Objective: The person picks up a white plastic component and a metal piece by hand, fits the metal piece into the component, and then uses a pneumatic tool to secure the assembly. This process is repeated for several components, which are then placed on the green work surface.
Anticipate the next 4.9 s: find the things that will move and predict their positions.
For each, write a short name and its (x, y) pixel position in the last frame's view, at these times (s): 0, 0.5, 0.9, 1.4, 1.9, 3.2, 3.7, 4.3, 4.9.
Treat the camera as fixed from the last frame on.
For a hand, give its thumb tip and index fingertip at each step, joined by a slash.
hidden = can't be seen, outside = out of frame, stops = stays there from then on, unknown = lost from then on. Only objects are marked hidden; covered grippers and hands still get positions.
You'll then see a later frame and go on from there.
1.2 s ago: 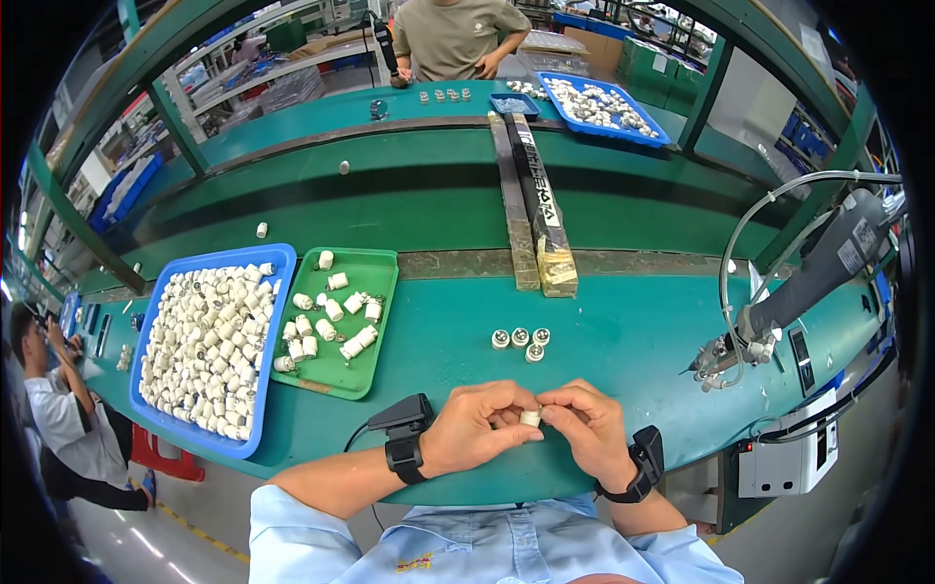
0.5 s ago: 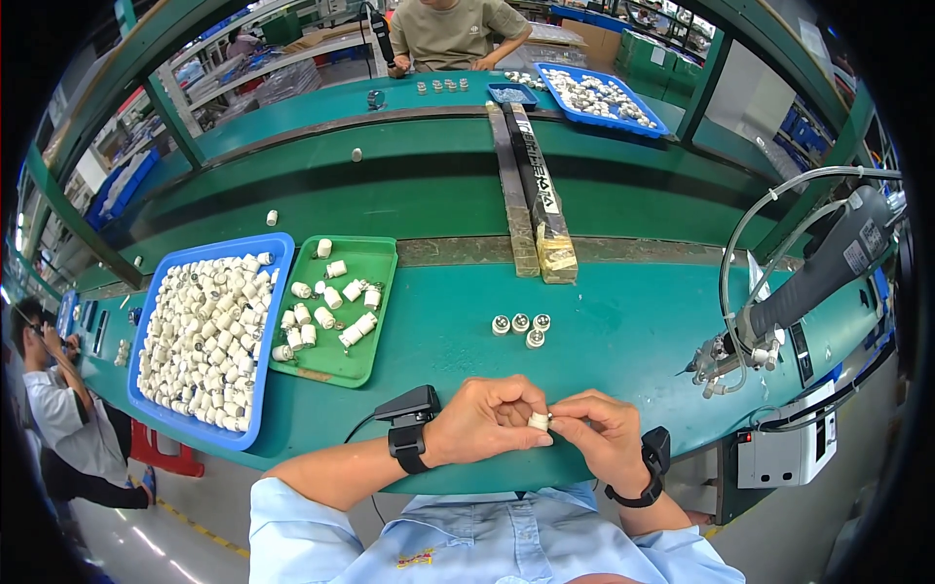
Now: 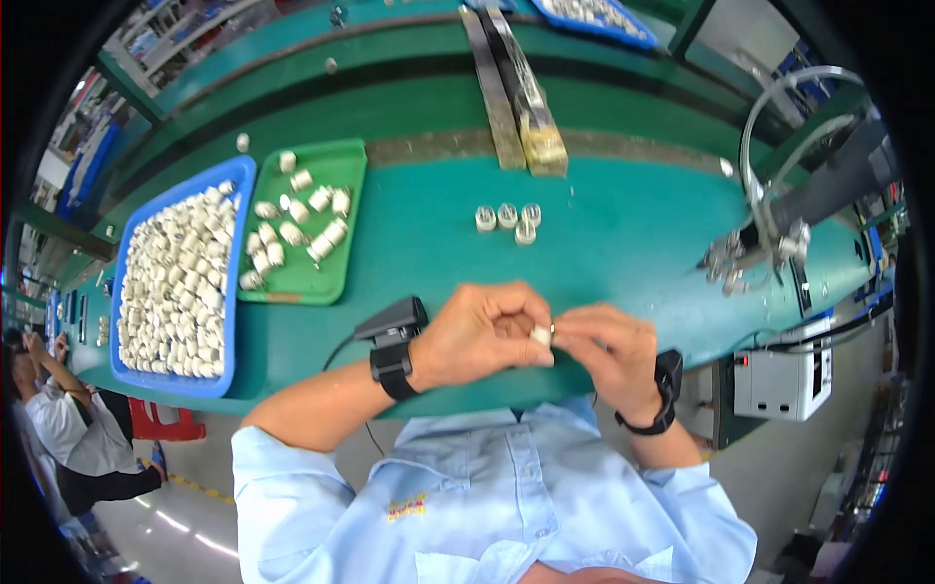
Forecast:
gray pneumatic screwdriver: (825, 190) (825, 190) (825, 190) (825, 190) (825, 190) (734, 212) (702, 234) (685, 215) (700, 199)
left hand: (546, 360)/(547, 332) (543, 358)/(541, 330) (540, 353)/(539, 323) (535, 349)/(535, 320) (534, 345)/(534, 340) (530, 328)/(518, 328) (530, 331)/(513, 330) (531, 327)/(524, 307) (532, 329)/(530, 291)
right hand: (563, 336)/(561, 327) (566, 338)/(557, 328) (564, 338)/(555, 328) (560, 339)/(552, 332) (552, 334)/(564, 321) (800, 153)/(783, 62) (737, 173)/(719, 91) (661, 132)/(705, 67) (703, 93)/(732, 48)

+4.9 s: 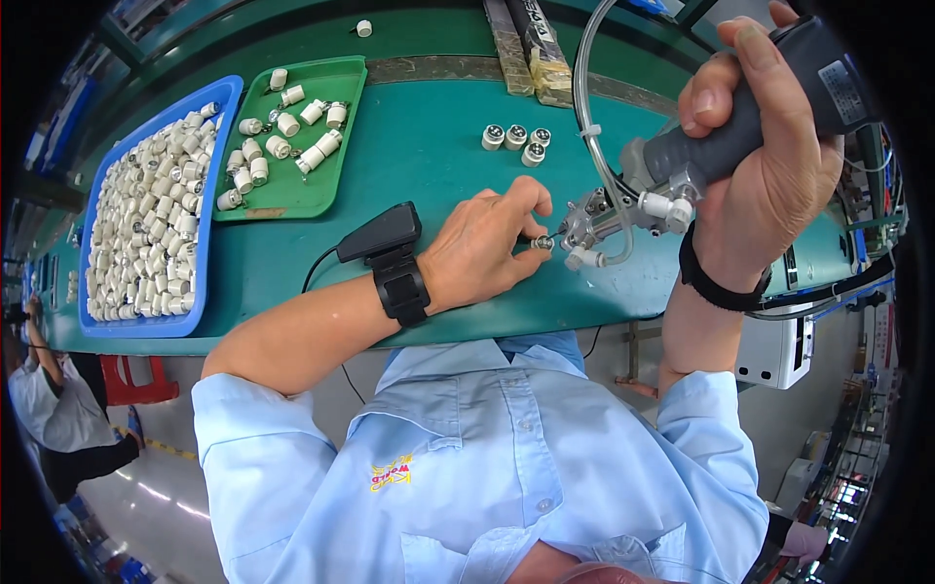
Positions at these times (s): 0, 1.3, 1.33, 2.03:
white socket with metal insert: (542, 244) (533, 215) (533, 215) hidden
gray pneumatic screwdriver: (716, 143) (794, 142) (795, 142) (773, 138)
left hand: (537, 256)/(540, 213) (524, 232)/(534, 176) (522, 221)/(533, 163) (480, 107)/(465, 93)

